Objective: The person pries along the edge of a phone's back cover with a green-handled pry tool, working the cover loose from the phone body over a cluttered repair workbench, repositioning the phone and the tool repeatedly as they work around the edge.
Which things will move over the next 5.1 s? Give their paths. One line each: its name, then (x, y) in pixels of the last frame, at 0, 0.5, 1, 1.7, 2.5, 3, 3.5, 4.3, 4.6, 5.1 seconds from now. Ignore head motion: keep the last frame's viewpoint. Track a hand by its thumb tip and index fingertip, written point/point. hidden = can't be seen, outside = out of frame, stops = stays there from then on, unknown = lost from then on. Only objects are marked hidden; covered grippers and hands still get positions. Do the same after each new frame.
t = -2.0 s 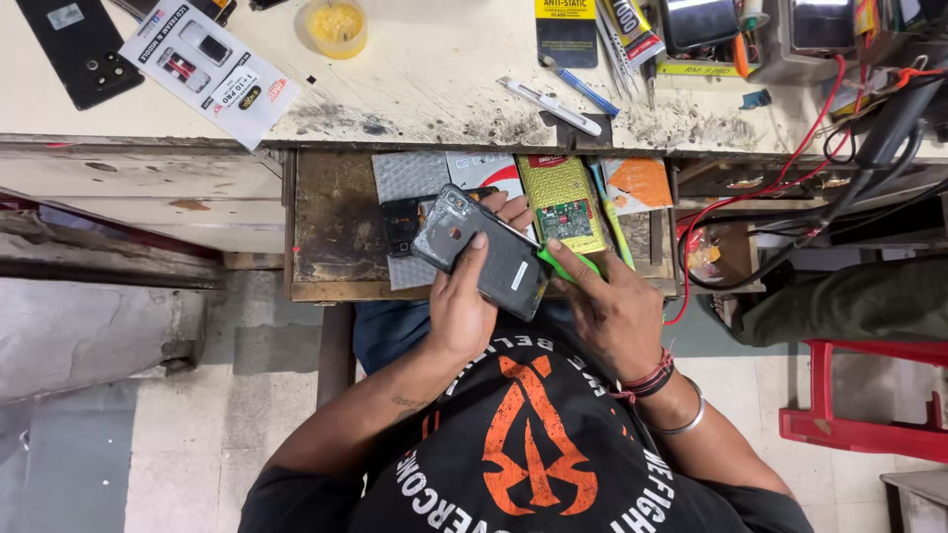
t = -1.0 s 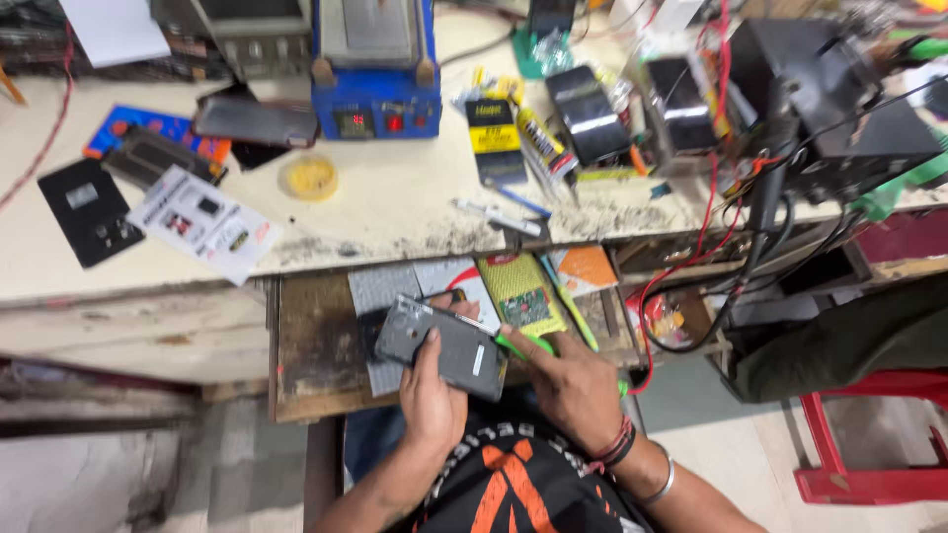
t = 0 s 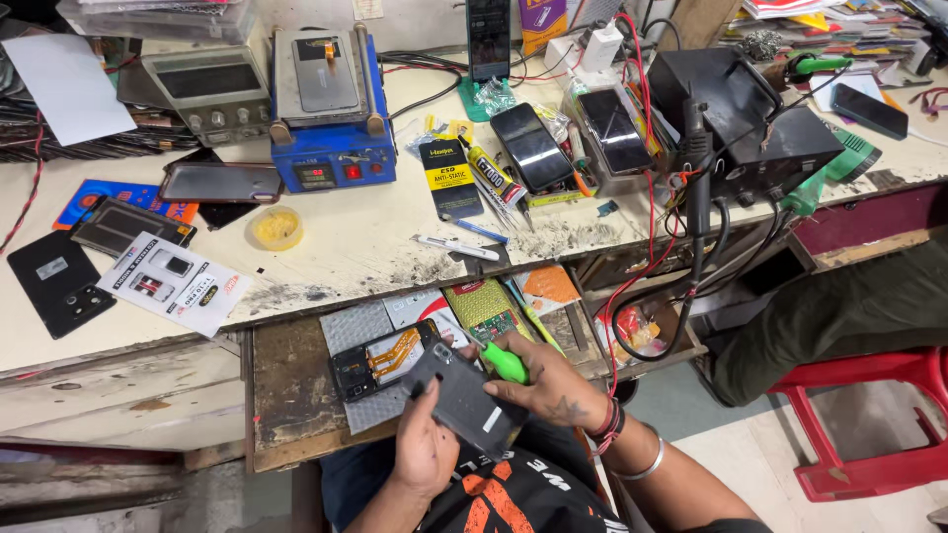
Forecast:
dark grey phone back cover: (465, 401) (451, 420) (426, 414) (423, 410) (453, 410) stops
green-handled pry tool: (505, 363) (567, 324) (562, 337) (501, 390) (517, 394) (519, 394) (516, 393) (512, 392) (511, 394) (506, 399)
left hand: (433, 383)/(454, 353) (404, 393)/(433, 364) (367, 380)/(395, 351) (377, 358)/(402, 335) (411, 391)/(442, 362) (407, 390)/(439, 363) stops
right hand: (485, 390)/(490, 358) (551, 337)/(547, 316) (553, 348)/(552, 322) (477, 404)/(493, 388) (491, 401)/(510, 386) (494, 399)/(518, 390) (491, 398)/(517, 392) (489, 401)/(508, 386) stops

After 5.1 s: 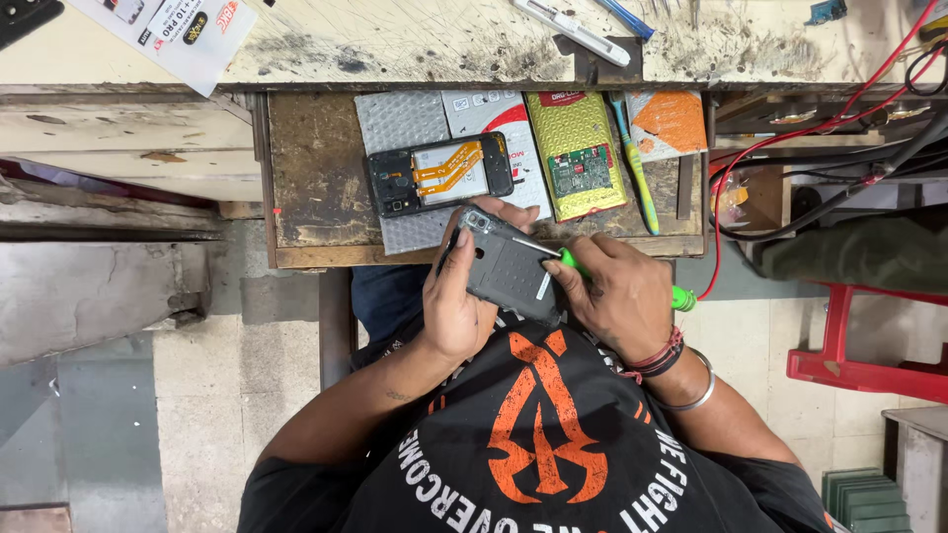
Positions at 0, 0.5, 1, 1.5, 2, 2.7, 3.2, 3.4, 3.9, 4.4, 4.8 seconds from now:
right hand: (546, 263)/(572, 250) (543, 263)/(568, 251) (547, 261)/(571, 254) (546, 258)/(571, 251) (544, 257)/(571, 253) (542, 258)/(565, 245) (539, 257)/(560, 244) (540, 255)/(558, 238) stops

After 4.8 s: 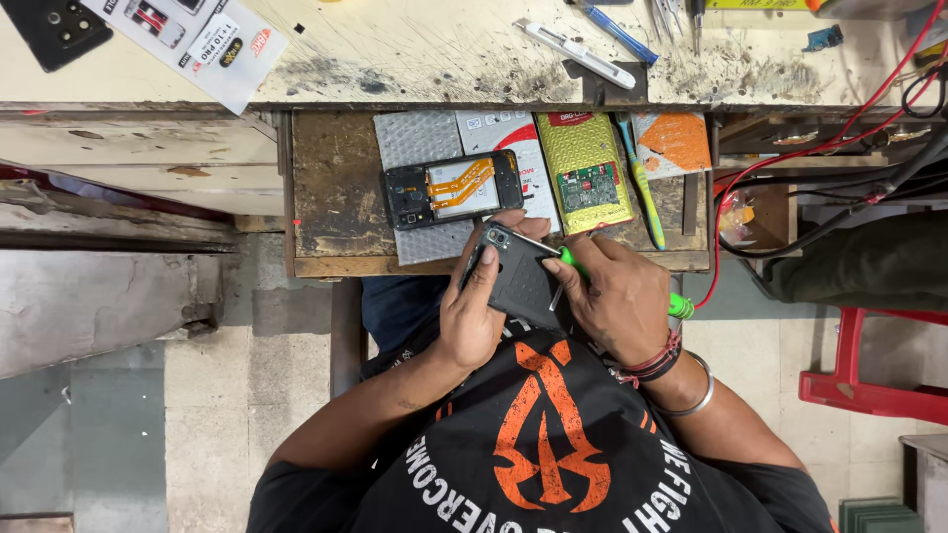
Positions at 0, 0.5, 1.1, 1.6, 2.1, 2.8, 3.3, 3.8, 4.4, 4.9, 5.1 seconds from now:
dark grey phone back cover: (520, 277) (523, 281) (525, 277) (525, 277) (522, 277) (519, 276) (519, 274) (521, 279) (523, 281) (492, 294) (498, 316)
green-handled pry tool: (575, 261) (571, 262) (576, 260) (576, 259) (573, 260) (574, 260) (575, 259) (571, 257) (575, 254) (596, 248) (591, 252)
left hand: (487, 249)/(518, 214) (494, 250)/(525, 220) (492, 246)/(529, 219) (486, 244)/(520, 202) (481, 245)/(517, 204) (476, 240)/(512, 198) (472, 236)/(510, 193) (479, 241)/(514, 200) (482, 242)/(517, 200) (440, 208)/(505, 187) (458, 215)/(520, 202)
right hand: (546, 262)/(570, 248) (541, 262)/(563, 246) (547, 257)/(568, 244) (546, 258)/(568, 247) (546, 261)/(564, 250) (547, 261)/(565, 248) (548, 260)/(567, 250) (545, 256)/(563, 247) (548, 254)/(565, 244) (576, 253)/(589, 242) (570, 255)/(584, 245)

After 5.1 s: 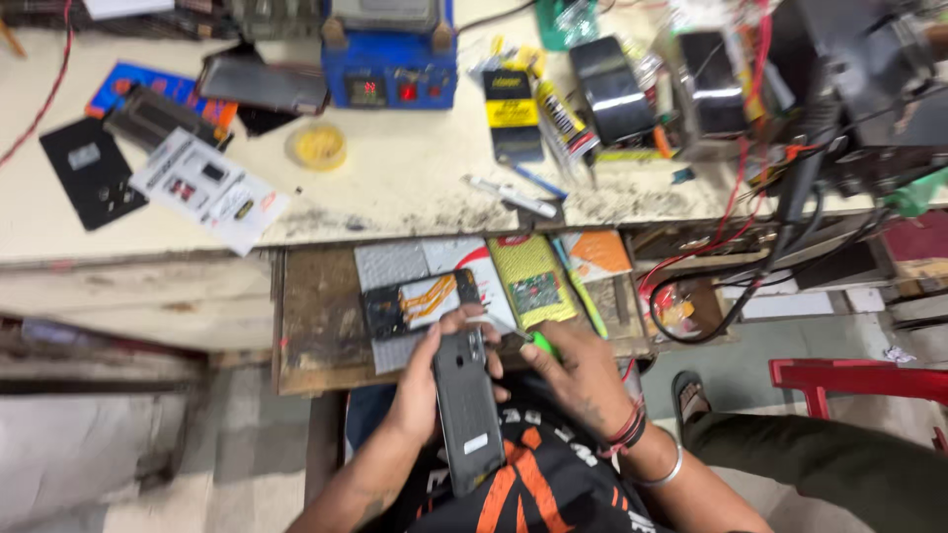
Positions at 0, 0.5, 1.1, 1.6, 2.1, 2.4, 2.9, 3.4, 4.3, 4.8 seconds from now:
dark grey phone back cover: (468, 410) (479, 397) (444, 366) (450, 371) (483, 407) stops
left hand: (427, 322)/(479, 307) (444, 347)/(483, 309) (410, 328)/(454, 308) (409, 328)/(454, 315) (449, 340)/(493, 310) (445, 348)/(500, 317) (452, 346)/(498, 327) stops

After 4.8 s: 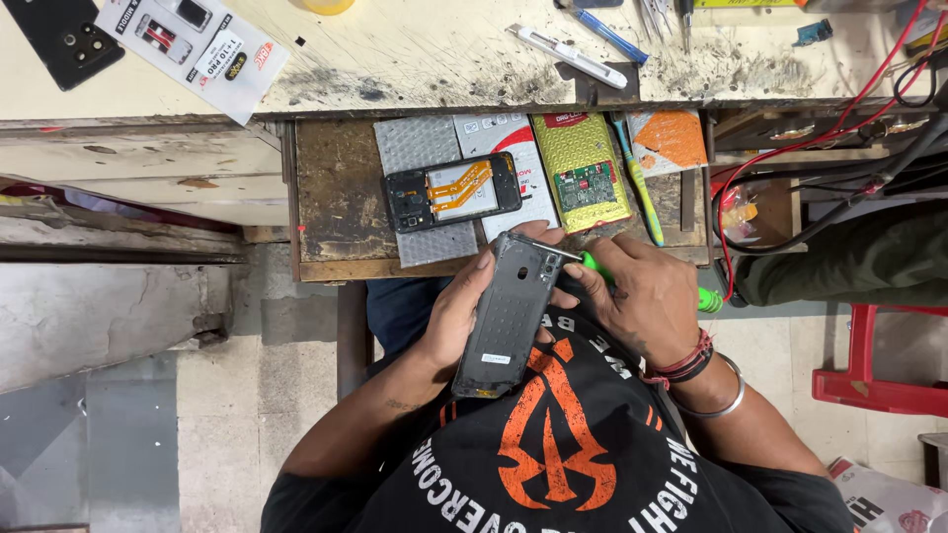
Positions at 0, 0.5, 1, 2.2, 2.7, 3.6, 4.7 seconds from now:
green-handled pry tool: (597, 266) (594, 264) (591, 261) (609, 259) (606, 265) (607, 261) (616, 253)
right hand: (566, 266)/(592, 259) (565, 263)/(589, 252) (562, 262)/(585, 251) (576, 261)/(601, 247) (576, 268)/(599, 249) (577, 263)/(603, 251) (584, 256)/(606, 238)

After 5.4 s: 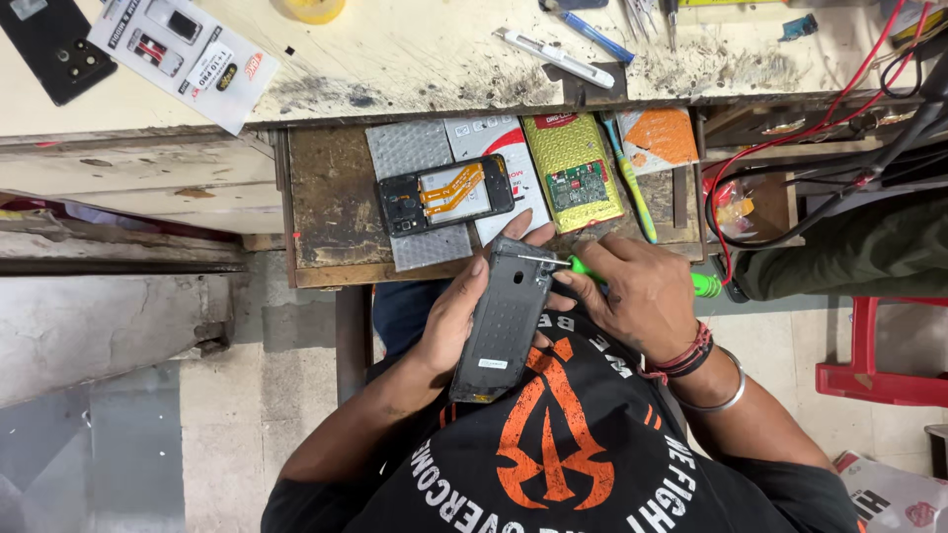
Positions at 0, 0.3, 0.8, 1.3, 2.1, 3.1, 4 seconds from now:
dark grey phone back cover: (504, 320) (505, 320) (501, 325) (479, 281) (497, 279) (471, 255) (464, 253)
green-handled pry tool: (587, 266) (587, 265) (581, 265) (565, 253) (586, 248) (575, 263) (559, 263)
left hand: (478, 256)/(525, 215) (476, 255)/(530, 216) (475, 252)/(520, 213) (449, 236)/(489, 203) (493, 252)/(516, 239) (488, 222)/(501, 201) (489, 227)/(498, 205)
right hand: (556, 276)/(585, 259) (556, 277)/(585, 260) (550, 278)/(569, 249) (539, 265)/(561, 251) (556, 273)/(558, 242) (555, 281)/(553, 261) (548, 283)/(546, 271)

